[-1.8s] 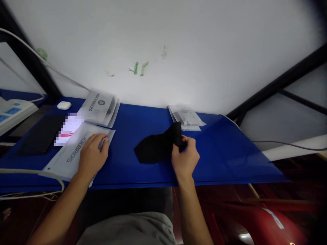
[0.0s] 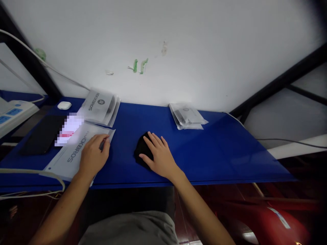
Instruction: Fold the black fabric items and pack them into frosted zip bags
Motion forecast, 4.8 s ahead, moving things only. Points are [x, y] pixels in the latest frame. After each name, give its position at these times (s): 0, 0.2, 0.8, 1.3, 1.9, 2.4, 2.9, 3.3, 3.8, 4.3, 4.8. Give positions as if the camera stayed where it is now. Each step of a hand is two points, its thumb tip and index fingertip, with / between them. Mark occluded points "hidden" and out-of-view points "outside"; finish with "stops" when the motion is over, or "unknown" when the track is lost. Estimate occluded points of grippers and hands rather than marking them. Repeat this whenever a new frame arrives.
black fabric item: [144, 149] [144, 148] [145, 146] [146, 147] [156, 147] [158, 148] [167, 145] [180, 147] stops
frosted ROCKBROS zip bag: [77, 152] [77, 152] [77, 152] [77, 152] [81, 151] [99, 154] [137, 129] [139, 127] [143, 127] [143, 124] [143, 124]
left hand: [108, 140]/[111, 137] [108, 140]/[111, 137] [108, 139]/[111, 137] [111, 143]/[109, 139] [107, 152]/[106, 152] [116, 160]/[118, 161] [140, 136]/[141, 138] [142, 131]/[144, 133] [136, 132]/[136, 132] [138, 133]/[141, 132] [139, 133]/[141, 132]
right hand: [141, 154]/[142, 137] [145, 150]/[148, 135] [141, 155]/[143, 138] [145, 157]/[144, 140] [155, 155]/[154, 140] [158, 155]/[156, 141] [166, 151]/[166, 138] [153, 140]/[148, 135] [151, 140]/[149, 143] stops

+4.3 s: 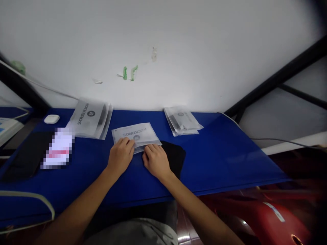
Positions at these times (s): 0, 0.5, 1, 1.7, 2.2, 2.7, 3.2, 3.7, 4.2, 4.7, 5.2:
black fabric item: [174, 156] [174, 156] [174, 156] [174, 156] [174, 156] [174, 156] [174, 156] [174, 156] [169, 153] stops
left hand: [132, 144]/[134, 143] [132, 145]/[135, 143] [134, 147]/[135, 144] [135, 144]/[136, 142] [128, 140]/[129, 142] [130, 144]/[131, 145] [130, 145]/[133, 144] [125, 141]/[130, 138] stops
right hand: [145, 151]/[144, 154] [145, 151]/[144, 154] [145, 151]/[145, 153] [143, 150]/[144, 142] [144, 150]/[146, 140] [144, 150]/[147, 141] [144, 149]/[146, 144] [150, 154]/[150, 147] [158, 164]/[168, 146] [169, 165]/[168, 146] [170, 159]/[168, 148]

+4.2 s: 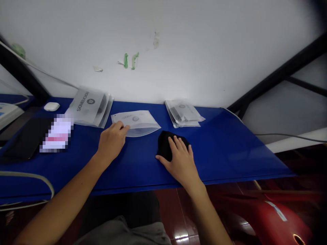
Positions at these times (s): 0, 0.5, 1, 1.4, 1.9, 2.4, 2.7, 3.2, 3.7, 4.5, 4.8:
black fabric item: [169, 143] [167, 143] [168, 142] [170, 142] [156, 148] [144, 142] [141, 142] [147, 134] [140, 139] [135, 137] [134, 131]
frosted ROCKBROS zip bag: [136, 122] [135, 123] [135, 123] [135, 122] [136, 122] [134, 120] [132, 118] [131, 117] [128, 118] [125, 120] [129, 118]
left hand: [125, 129]/[130, 127] [125, 129]/[129, 128] [126, 129]/[129, 128] [127, 129]/[129, 129] [128, 129]/[130, 130] [132, 131]/[134, 132] [132, 131]/[135, 134] [129, 129]/[131, 132] [130, 129]/[131, 132] [132, 132]/[136, 133] [122, 132]/[126, 133]
right hand: [157, 154]/[168, 137] [169, 155]/[168, 136] [170, 150]/[168, 138] [180, 153]/[171, 139] [171, 154]/[157, 141] [152, 144]/[141, 140] [150, 142]/[139, 137] [156, 135]/[148, 123] [149, 139]/[139, 132] [136, 132]/[126, 128] [140, 130]/[130, 122]

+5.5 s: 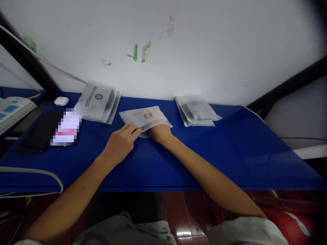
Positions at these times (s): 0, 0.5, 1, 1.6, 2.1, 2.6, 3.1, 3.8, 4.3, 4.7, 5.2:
frosted ROCKBROS zip bag: [146, 119] [144, 119] [143, 119] [142, 120] [142, 120] [141, 125] [143, 129] [142, 128] [141, 128] [141, 128] [136, 131]
left hand: [133, 132]/[141, 132] [133, 133]/[140, 133] [132, 133]/[139, 133] [135, 137]/[137, 130] [125, 137]/[132, 136] [120, 135]/[129, 133] [121, 132]/[130, 132] [123, 132]/[132, 132] [122, 128]/[127, 124] [123, 130]/[125, 131] [124, 131]/[129, 134]
right hand: [148, 126]/[141, 120] [142, 133]/[139, 119] [157, 129]/[153, 125] [149, 140]/[148, 121] [150, 139]/[147, 129] [157, 135]/[150, 132] [156, 135]/[152, 135] [152, 134]/[147, 127] [157, 125]/[153, 129] [152, 129]/[148, 130] [134, 132]/[130, 131]

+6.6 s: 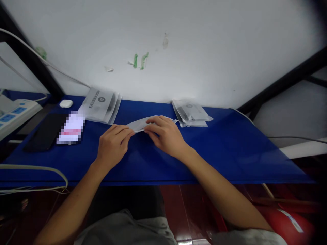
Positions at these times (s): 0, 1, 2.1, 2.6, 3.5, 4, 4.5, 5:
frosted ROCKBROS zip bag: [142, 125] [144, 125] [142, 135] [143, 137] [148, 141] stops
left hand: [132, 132]/[135, 133] [124, 134]/[127, 136] [143, 143]/[136, 125] [145, 155]/[141, 127] [136, 136]/[135, 129] [135, 135]/[133, 128] stops
right hand: [148, 130]/[144, 131] [170, 128]/[167, 129] [147, 137]/[144, 124] [146, 128]/[142, 120] [158, 131]/[158, 131] [165, 139]/[164, 136] [169, 141]/[168, 140] [169, 142]/[169, 142]

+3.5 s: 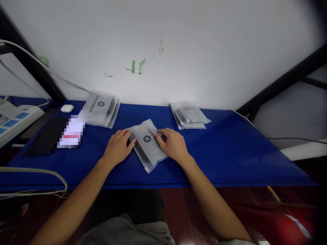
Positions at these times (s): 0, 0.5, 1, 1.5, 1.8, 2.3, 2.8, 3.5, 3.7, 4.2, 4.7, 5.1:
frosted ROCKBROS zip bag: [147, 144] [147, 144] [148, 145] [148, 145] [148, 145] [148, 145] [148, 145] [147, 146] [148, 147] [156, 145] [181, 128] [197, 112]
left hand: [134, 139]/[133, 132] [133, 139]/[131, 131] [133, 139]/[131, 131] [134, 140]/[131, 131] [134, 140]/[129, 129] [134, 141]/[129, 128] [130, 136]/[128, 127] [127, 134]/[127, 132] [127, 134]/[126, 134] [133, 127]/[133, 129] [159, 105]/[159, 107] [178, 92]/[179, 94]
right hand: [156, 134]/[156, 134] [163, 142]/[162, 139] [167, 144]/[166, 142] [167, 145]/[167, 145] [168, 146]/[167, 145] [167, 146]/[167, 146] [170, 147]/[169, 147] [172, 150]/[174, 155] [173, 150]/[175, 156] [185, 152]/[184, 160] [209, 142]/[205, 150] [225, 121]/[220, 129]

